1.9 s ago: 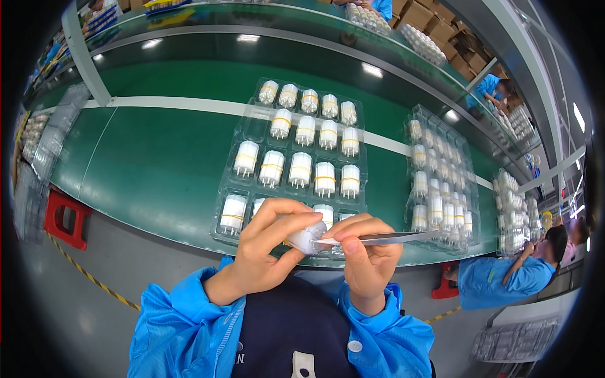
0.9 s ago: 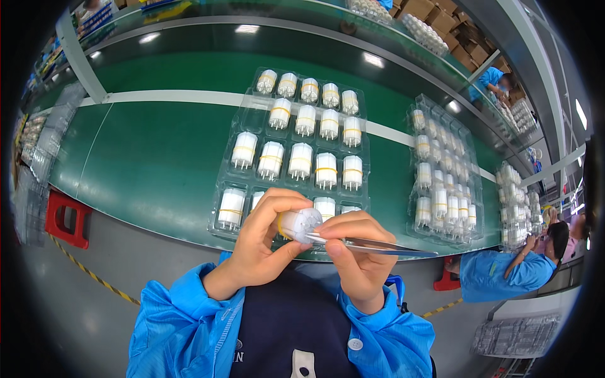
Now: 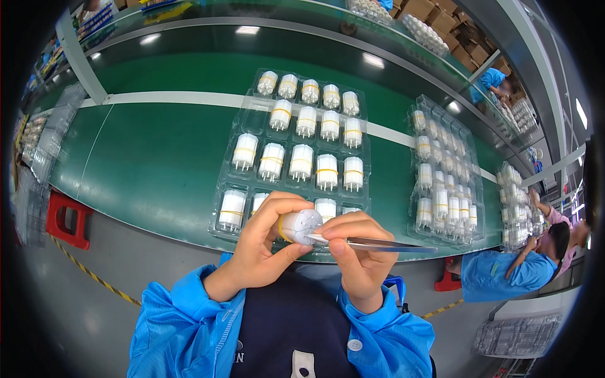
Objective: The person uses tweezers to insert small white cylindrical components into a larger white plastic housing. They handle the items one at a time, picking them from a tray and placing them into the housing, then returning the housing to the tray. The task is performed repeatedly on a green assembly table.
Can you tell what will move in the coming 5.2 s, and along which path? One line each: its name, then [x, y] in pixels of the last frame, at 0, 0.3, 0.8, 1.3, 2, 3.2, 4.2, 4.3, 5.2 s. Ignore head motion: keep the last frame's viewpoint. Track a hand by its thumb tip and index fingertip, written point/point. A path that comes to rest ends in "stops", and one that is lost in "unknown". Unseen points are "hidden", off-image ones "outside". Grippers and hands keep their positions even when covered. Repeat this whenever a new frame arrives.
white cylindrical housing with yellow band: [301, 227] [299, 227] [299, 226] [305, 244] [303, 254] [299, 244] stops
metal tweezers with white tips: [372, 244] [370, 242] [368, 244] [380, 255] [374, 282] [380, 276] [370, 282] [364, 283] [370, 273]
left hand: [312, 250]/[311, 207] [310, 249]/[310, 208] [301, 242]/[311, 205] [304, 271]/[321, 228] [300, 280]/[323, 240] [302, 267]/[308, 231] [301, 245]/[312, 227] [302, 247]/[309, 227] [309, 258]/[305, 228]
right hand: [328, 241]/[326, 233] [326, 240]/[324, 234] [320, 238]/[320, 232] [329, 253]/[331, 243] [320, 280]/[323, 264] [327, 270]/[338, 254] [311, 266]/[318, 255] [309, 267]/[316, 256] [319, 259]/[324, 251]

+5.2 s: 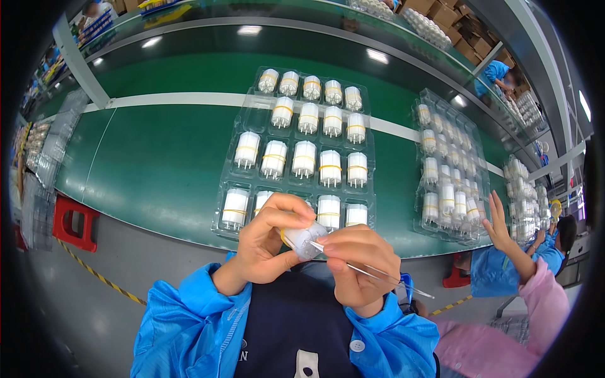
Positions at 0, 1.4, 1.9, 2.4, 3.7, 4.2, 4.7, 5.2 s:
metal tweezers with white tips: [372, 271] [380, 248] [381, 247] [388, 252] [384, 242] [384, 241] [386, 237] [384, 242]
left hand: [312, 256]/[307, 225] [309, 265]/[321, 221] [310, 262]/[321, 222] [316, 254]/[322, 216] [319, 256]/[320, 214] [317, 253]/[319, 216] [314, 253]/[312, 211] [313, 256]/[313, 215]
right hand: [320, 257]/[325, 249] [331, 241]/[332, 234] [329, 240]/[332, 235] [342, 249]/[346, 235] [348, 236]/[343, 227] [340, 233]/[341, 226] [341, 233]/[343, 220] [337, 235]/[339, 225]

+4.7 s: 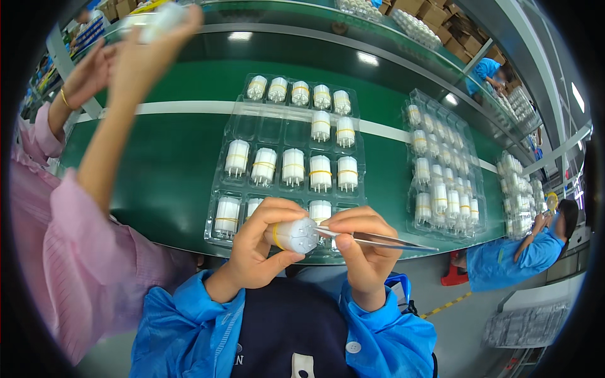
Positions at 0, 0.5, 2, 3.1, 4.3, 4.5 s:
white cylindrical housing with yellow band: [294, 234] [294, 239] [299, 241] [306, 240] [299, 236] [302, 241]
metal tweezers with white tips: [375, 240] [374, 245] [364, 281] [377, 260] [366, 257] [378, 253]
left hand: [305, 258]/[302, 216] [305, 261]/[303, 220] [312, 259]/[294, 225] [310, 257]/[303, 221] [298, 250]/[307, 221] [305, 259]/[312, 223]
right hand: [331, 237]/[332, 225] [327, 239]/[328, 230] [314, 274]/[323, 257] [335, 257]/[336, 241] [318, 248]/[318, 240] [331, 253]/[333, 241]

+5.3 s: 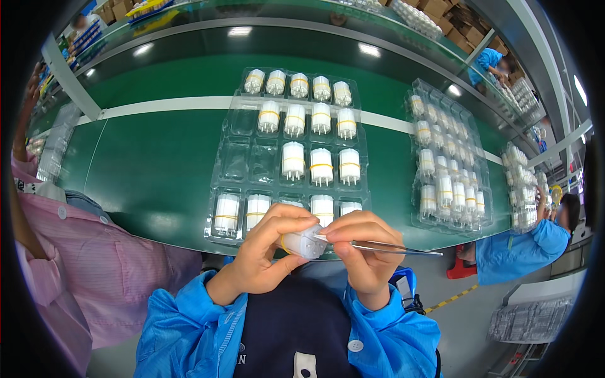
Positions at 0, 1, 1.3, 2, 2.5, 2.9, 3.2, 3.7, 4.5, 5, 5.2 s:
metal tweezers with white tips: [377, 247] [378, 245] [377, 244] [369, 252] [373, 267] [365, 283] [348, 287] [371, 272] [370, 290] [362, 285] [366, 278]
left hand: [307, 260]/[316, 223] [307, 248]/[306, 219] [308, 247]/[307, 220] [305, 248]/[311, 220] [309, 264]/[299, 228] [311, 262]/[299, 233] [306, 248]/[294, 227] [311, 254]/[295, 229] [315, 261]/[299, 233] [314, 260]/[302, 231] [312, 257]/[302, 228]
right hand: [328, 243]/[330, 234] [333, 241]/[333, 229] [331, 240]/[332, 231] [322, 238]/[322, 233] [322, 258]/[328, 244] [307, 268]/[317, 252] [300, 260]/[310, 248] [321, 256]/[328, 248] [315, 274]/[327, 263] [310, 266]/[318, 255] [311, 261]/[320, 249]

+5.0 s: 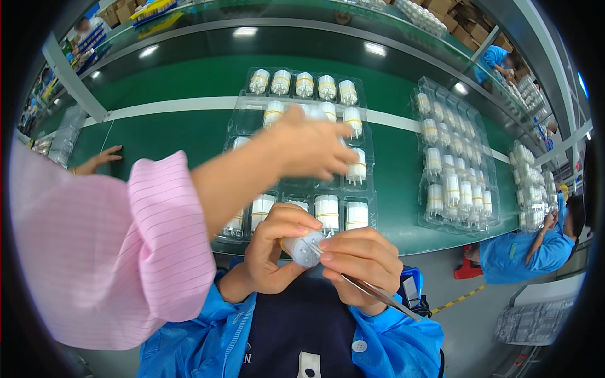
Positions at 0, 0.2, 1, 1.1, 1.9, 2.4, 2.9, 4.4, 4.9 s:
white cylindrical housing with yellow band: [302, 248] [301, 245] [303, 243] [302, 243] [301, 243] [301, 243] [304, 246] [305, 244] [301, 232]
metal tweezers with white tips: [365, 286] [370, 279] [372, 270] [372, 270] [372, 267] [376, 258] [377, 270] [382, 255] [397, 258]
left hand: [318, 261]/[305, 231] [316, 257]/[305, 228] [315, 256]/[306, 227] [315, 256]/[306, 227] [314, 255]/[304, 228] [313, 255]/[307, 228] [318, 259]/[305, 230] [315, 257]/[310, 229] [317, 244]/[298, 215]
right hand: [313, 267]/[321, 256] [314, 261]/[323, 250] [320, 257]/[327, 245] [320, 257]/[328, 245] [322, 253]/[328, 243] [328, 248]/[331, 239] [332, 253]/[338, 243] [332, 246]/[334, 238] [351, 254]/[352, 238]

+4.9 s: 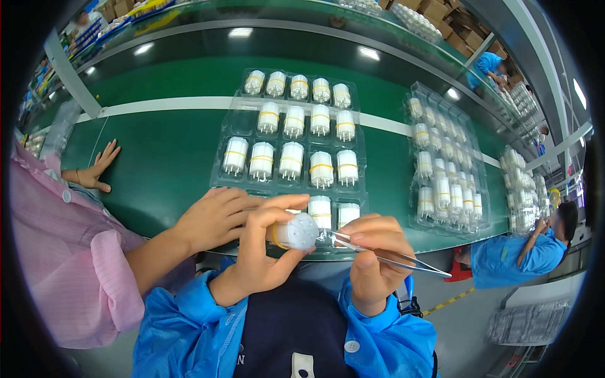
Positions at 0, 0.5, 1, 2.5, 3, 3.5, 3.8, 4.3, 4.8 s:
white cylindrical housing with yellow band: [295, 232] [300, 241] stops
metal tweezers with white tips: [390, 257] [371, 261] [370, 248] [369, 245] [371, 246] [380, 240] [373, 247] [373, 248] [412, 230]
left hand: [310, 244]/[292, 216] [314, 255]/[290, 227] stops
right hand: [346, 254]/[346, 238] [326, 253]/[327, 238] [324, 241]/[324, 232] [325, 241]/[324, 235] [326, 240]/[325, 234] [335, 238]/[337, 228] [326, 242]/[327, 231] [324, 238]/[325, 231] [392, 230]/[391, 199]

